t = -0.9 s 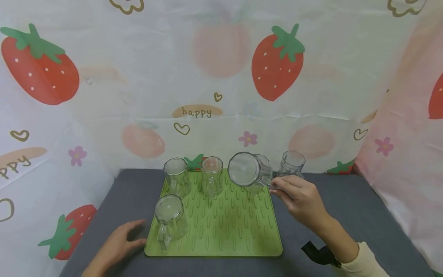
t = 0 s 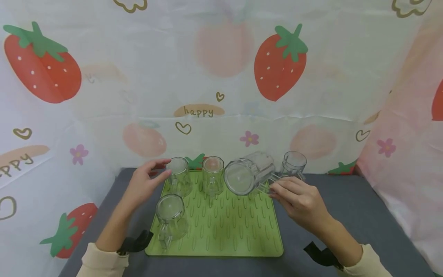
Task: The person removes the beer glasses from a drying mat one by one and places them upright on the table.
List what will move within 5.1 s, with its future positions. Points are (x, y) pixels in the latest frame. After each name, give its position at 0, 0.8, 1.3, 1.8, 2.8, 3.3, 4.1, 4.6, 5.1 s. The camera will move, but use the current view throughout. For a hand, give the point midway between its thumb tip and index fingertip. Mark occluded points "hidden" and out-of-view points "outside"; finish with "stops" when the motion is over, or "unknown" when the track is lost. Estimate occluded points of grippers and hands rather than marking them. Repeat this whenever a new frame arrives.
clear glass beer mug: (248, 173) (244, 174) (241, 176) (241, 178) (234, 175) (232, 174) (231, 179) (234, 183) (236, 186)
left hand: (172, 164) (213, 153) (225, 157) (232, 165) (228, 166) (224, 166) (220, 169) (222, 174) (226, 179)
right hand: (263, 187) (260, 190) (257, 192) (255, 193) (251, 194) (255, 189) (258, 176) stops

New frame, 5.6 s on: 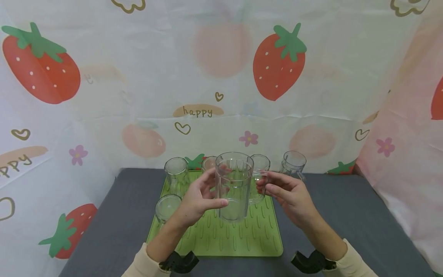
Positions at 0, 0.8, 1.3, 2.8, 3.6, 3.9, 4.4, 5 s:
clear glass beer mug: (234, 186) (234, 188) (235, 188) (265, 163) (286, 148) (294, 145) (307, 143) (323, 139)
left hand: (225, 179) (224, 181) (224, 180) (194, 189) (163, 192) (154, 197) (150, 206) (155, 218)
right hand: (260, 177) (257, 180) (257, 179) (285, 162) (303, 153) (309, 150) (320, 149) (332, 149)

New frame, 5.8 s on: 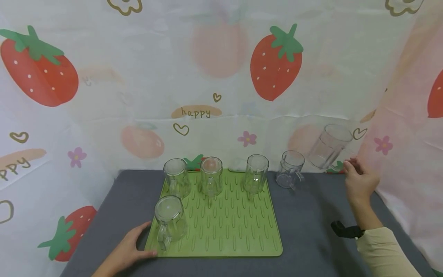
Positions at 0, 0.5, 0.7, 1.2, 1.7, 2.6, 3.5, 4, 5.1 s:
clear glass beer mug: (330, 147) (326, 158) (322, 162) (316, 168) (312, 171) stops
right hand: (334, 157) (330, 166) (326, 169) (318, 175) (313, 178) (316, 182) (248, 193) (213, 203) (170, 234)

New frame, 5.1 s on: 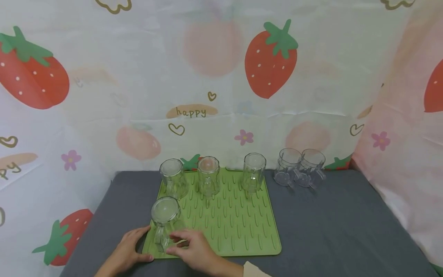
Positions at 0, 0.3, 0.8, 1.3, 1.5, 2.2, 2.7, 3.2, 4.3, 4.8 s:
clear glass beer mug: (168, 219) (168, 219) (168, 220) (169, 219) (170, 220) (172, 220) (176, 220) (178, 220) (191, 216) (207, 206)
right hand: (167, 235) (163, 237) (158, 238) (156, 239) (158, 241) (172, 236) (187, 228) (194, 220) (207, 210) (222, 201)

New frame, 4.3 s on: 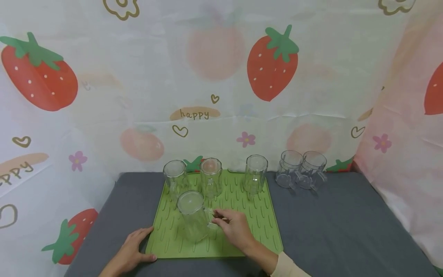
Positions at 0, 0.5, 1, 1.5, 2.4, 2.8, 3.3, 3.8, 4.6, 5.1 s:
clear glass beer mug: (193, 216) (209, 207) (222, 196) (232, 184) (238, 177) (239, 176) (240, 173) (240, 172) (234, 171) (227, 172)
right hand: (210, 210) (224, 202) (239, 194) (249, 183) (254, 178) (255, 178) (256, 176) (256, 175) (252, 178) (248, 180)

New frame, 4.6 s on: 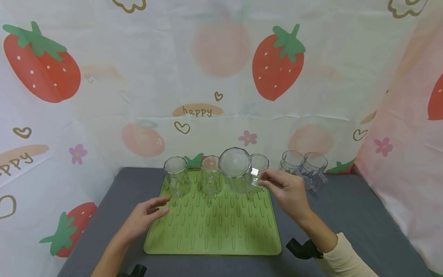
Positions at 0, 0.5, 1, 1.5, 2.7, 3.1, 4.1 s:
clear glass beer mug: (236, 169) (229, 171) (225, 180) (223, 185) (219, 193) (219, 191) (217, 188)
left hand: (171, 198) (185, 188) (197, 179) (202, 172) (213, 175) stops
right hand: (254, 177) (250, 179) (246, 184) (242, 190) (240, 196) (240, 197) (238, 194)

